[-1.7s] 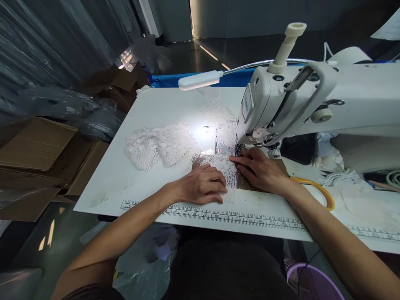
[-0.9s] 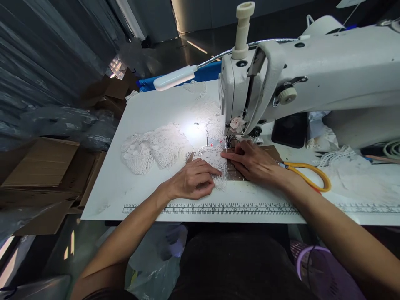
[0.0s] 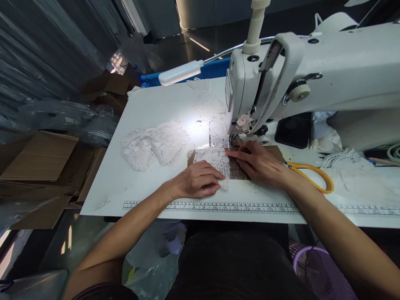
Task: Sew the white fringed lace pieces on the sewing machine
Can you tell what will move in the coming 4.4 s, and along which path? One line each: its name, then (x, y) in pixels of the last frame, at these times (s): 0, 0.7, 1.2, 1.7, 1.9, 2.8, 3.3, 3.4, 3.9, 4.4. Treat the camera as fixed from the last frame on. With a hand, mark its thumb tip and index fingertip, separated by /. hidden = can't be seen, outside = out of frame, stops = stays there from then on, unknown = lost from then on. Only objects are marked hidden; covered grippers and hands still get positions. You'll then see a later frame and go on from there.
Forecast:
white fringed lace piece: (216, 163) (215, 162) (216, 169) (218, 169) (219, 166) (221, 164) (222, 165) (222, 165) (223, 165) (225, 160)
left hand: (220, 186)/(220, 188) (220, 189)/(219, 189) (220, 157)/(219, 156) (224, 164)/(225, 154) (225, 157)/(228, 149) (228, 157)/(230, 147) (229, 159)/(231, 147) (229, 159)/(231, 147) (230, 158)/(230, 151) (229, 160)/(230, 152)
right hand: (239, 161)/(226, 154) (240, 169)/(224, 166) (239, 169)/(225, 167) (239, 169)/(224, 165) (240, 167)/(226, 160) (241, 164)/(228, 157) (242, 162)/(229, 159) (241, 162)/(229, 159) (240, 164)/(229, 159) (240, 160)/(230, 153)

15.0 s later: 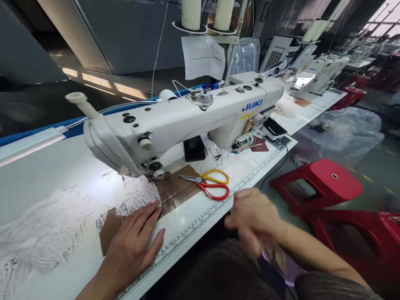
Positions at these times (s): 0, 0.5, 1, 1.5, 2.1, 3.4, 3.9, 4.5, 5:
white fringed lace piece: (137, 195) (140, 195) (107, 210) stops
white fringed lace piece: (233, 163) (233, 166) (195, 207) (120, 230) (112, 233) (116, 251) (126, 252) (131, 239) (125, 263)
left hand: (161, 229)/(164, 210) (163, 228)/(166, 211) (157, 228)/(154, 202) (106, 217)/(108, 203) (94, 210)/(100, 202) (107, 231)/(117, 208) (117, 228)/(127, 209) (116, 231)/(123, 211) (104, 241)/(117, 228)
right hand: (233, 239)/(225, 240) (240, 159)/(240, 159) (201, 188)/(206, 191) (125, 221)/(128, 213) (127, 244)/(119, 226) (128, 257)/(127, 244) (124, 231)/(140, 218) (134, 208)/(146, 204) (134, 248)/(146, 241)

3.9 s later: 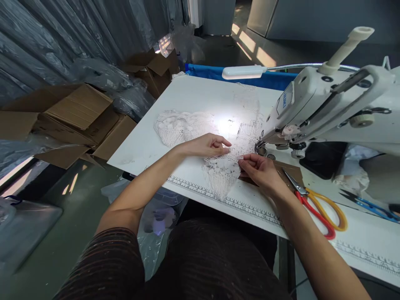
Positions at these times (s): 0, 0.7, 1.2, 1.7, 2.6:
white fringed lace piece: (223, 172) (227, 169) (227, 178) (231, 173) (224, 187)
left hand: (231, 156)/(234, 150) (227, 156)/(231, 149) (226, 156)/(229, 156) (221, 153)/(223, 153) (216, 167)/(220, 162)
right hand: (233, 161)/(238, 164) (245, 154)/(247, 159) (239, 177)/(238, 180) unknown

